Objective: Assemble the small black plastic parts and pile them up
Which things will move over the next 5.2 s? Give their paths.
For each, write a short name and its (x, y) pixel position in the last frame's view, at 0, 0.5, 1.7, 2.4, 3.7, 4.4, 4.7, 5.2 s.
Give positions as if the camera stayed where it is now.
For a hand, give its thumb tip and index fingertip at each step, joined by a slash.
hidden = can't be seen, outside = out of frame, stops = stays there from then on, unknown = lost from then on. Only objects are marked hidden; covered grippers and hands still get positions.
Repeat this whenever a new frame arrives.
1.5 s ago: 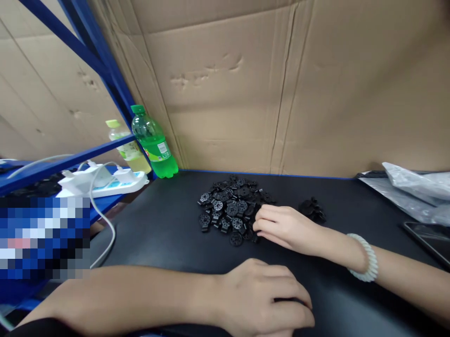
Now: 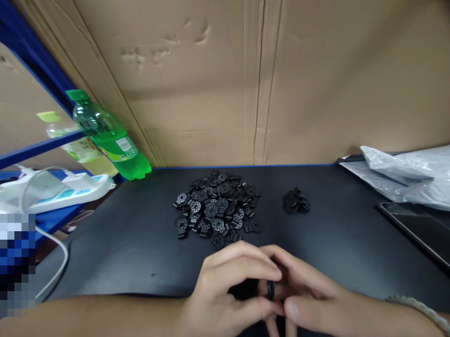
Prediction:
black plastic clip: (271, 289) (276, 294) (289, 298) (284, 289) (279, 273) (295, 212) (297, 210) hidden
black plastic clip: (254, 227) (254, 227) (254, 227) (254, 227) (254, 227) (254, 227) (254, 227) (266, 235)
left hand: (288, 313)/(287, 282) (294, 321)/(289, 289) (282, 310)/(285, 292) (267, 285)/(278, 293) (256, 278)/(271, 316) (263, 288)/(290, 308) (271, 298)/(296, 323) (269, 303)/(296, 328)
right hand: (280, 312)/(264, 288) (291, 320)/(263, 292) (298, 319)/(254, 287) (289, 308)/(255, 254) (274, 285)/(274, 288) (306, 210)/(297, 206) (300, 215)/(289, 211) (274, 244)/(262, 239)

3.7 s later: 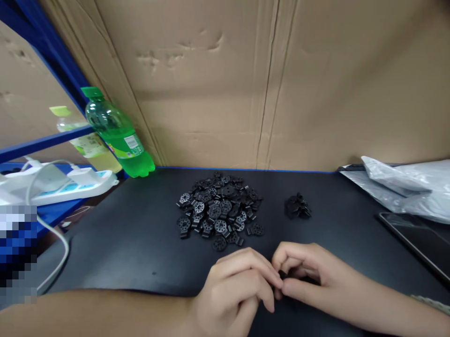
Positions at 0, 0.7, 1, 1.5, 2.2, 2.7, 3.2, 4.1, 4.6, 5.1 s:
black plastic clip: (282, 276) (297, 217) (300, 215) hidden hidden hidden hidden hidden hidden hidden
black plastic clip: (256, 229) (256, 229) (256, 229) (267, 239) (266, 259) (269, 266) (269, 275) (282, 283) (281, 258) (302, 214)
left hand: (259, 280)/(274, 318) (266, 290)/(293, 311) (274, 301)/(299, 327) (272, 306)/(299, 332) (272, 264)/(279, 267) (275, 271)/(282, 263) (278, 283)/(283, 276) (268, 270)/(273, 278) (265, 270)/(280, 285) (266, 279)/(290, 297)
right hand: (277, 288)/(277, 291) (308, 216)/(299, 211) (302, 220)/(291, 216) (277, 248)/(264, 242) (266, 264)/(269, 268) (270, 264)/(267, 246) (269, 278)/(264, 280) (280, 290)/(276, 286) (283, 265)/(271, 275) (313, 213)/(305, 210)

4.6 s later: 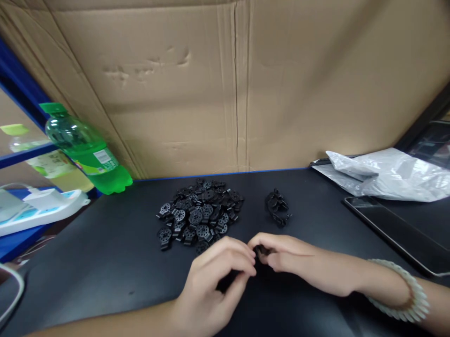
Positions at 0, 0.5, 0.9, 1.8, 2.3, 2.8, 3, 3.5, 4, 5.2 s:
black plastic clip: (260, 253) (279, 208) (279, 212) (288, 205) (280, 186) (286, 184) (288, 185) (283, 205) (284, 209) (284, 209)
black plastic clip: (218, 241) (218, 241) (218, 241) (218, 241) (218, 241) (218, 241) (218, 241) (218, 241) (218, 241) (256, 266)
left hand: (245, 267)/(256, 277) (246, 276)/(265, 286) (245, 278)/(266, 293) (242, 279)/(266, 298) (243, 277)/(265, 296) (244, 286)/(269, 308) (245, 292)/(272, 319) (261, 302)/(272, 325) (272, 335)/(276, 336) (261, 251)/(245, 255)
right hand: (261, 258)/(251, 271) (287, 206)/(281, 204) (285, 222)/(282, 216) (294, 205)/(291, 210) (273, 185)/(272, 181) (275, 184)/(273, 179) (280, 184)/(282, 183) (287, 204)/(286, 204) (285, 205)/(283, 201) (259, 284)/(249, 268)

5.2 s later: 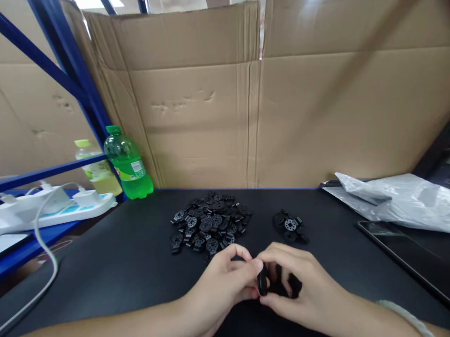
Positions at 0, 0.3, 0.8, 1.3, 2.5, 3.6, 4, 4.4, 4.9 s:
black plastic clip: (262, 279) (260, 273) (260, 274) (267, 290) (260, 269) (293, 210) (291, 213) hidden hidden
left hand: (267, 256)/(252, 263) (260, 259)/(256, 256) (265, 287)/(271, 265) (274, 307)/(281, 278) (251, 266)/(256, 275) (269, 308)/(279, 331) (265, 306)/outside (242, 258)/(249, 258) (208, 250)/(221, 246)
right hand: (265, 297)/(255, 277) (257, 274)/(261, 282) (264, 274)/(256, 281) (264, 295)/(269, 304) (263, 270)/(264, 292) (301, 208)/(295, 203) (298, 209)/(287, 207) (291, 234)/(280, 235) (268, 288)/(256, 290)

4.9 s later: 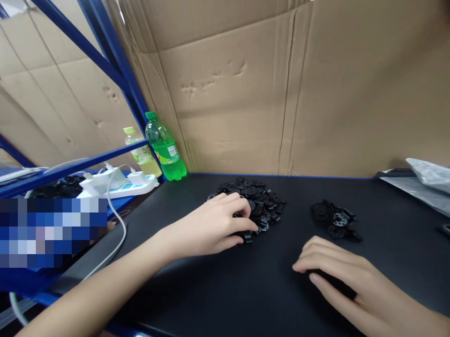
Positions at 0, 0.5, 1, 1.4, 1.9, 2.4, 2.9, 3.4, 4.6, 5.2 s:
black plastic clip: (247, 236) (268, 243) (304, 271) (300, 277) (303, 278) (304, 290) (305, 290) (306, 292) (306, 267) (301, 255)
left hand: (243, 232)/(256, 229) (275, 263)/(284, 259) (301, 290)/(309, 287) (316, 306)/(311, 272) (299, 284)/(318, 268) (306, 296)/(323, 283) (308, 307)/(324, 281) (303, 307)/(324, 283) (284, 268)/(305, 260) (279, 245)/(290, 242)
right hand: (311, 279)/(296, 278) (303, 266)/(287, 259) (299, 279)/(280, 256) (300, 291)/(278, 242) (299, 278)/(282, 275) (296, 287)/(293, 296) (302, 286)/(301, 314) (301, 283)/(289, 304) (308, 270)/(292, 278) (308, 263)/(294, 269)

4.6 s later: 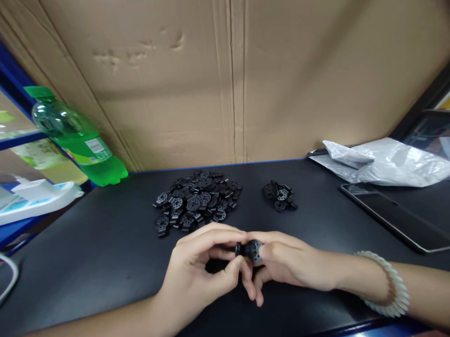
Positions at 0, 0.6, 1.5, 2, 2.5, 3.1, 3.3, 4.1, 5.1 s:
black plastic clip: (250, 250) (245, 240) (261, 251) (288, 184) (290, 198) (284, 206) (283, 207) (284, 208) (282, 204)
left hand: (234, 256)/(249, 243) (230, 235)/(237, 230) (232, 249)/(249, 267) (234, 256)/(251, 270) (235, 261)/(252, 276) (237, 275)/(259, 288) (239, 285)/(266, 298) (241, 290)/(259, 290) (242, 291)/(256, 288)
right hand: (251, 252)/(240, 264) (253, 245)/(243, 254) (265, 264)/(258, 255) (288, 189)/(286, 184) (295, 200)/(289, 196) (290, 208)/(284, 201) (291, 212)/(284, 204) (296, 220)/(284, 209) (292, 206)/(286, 203)

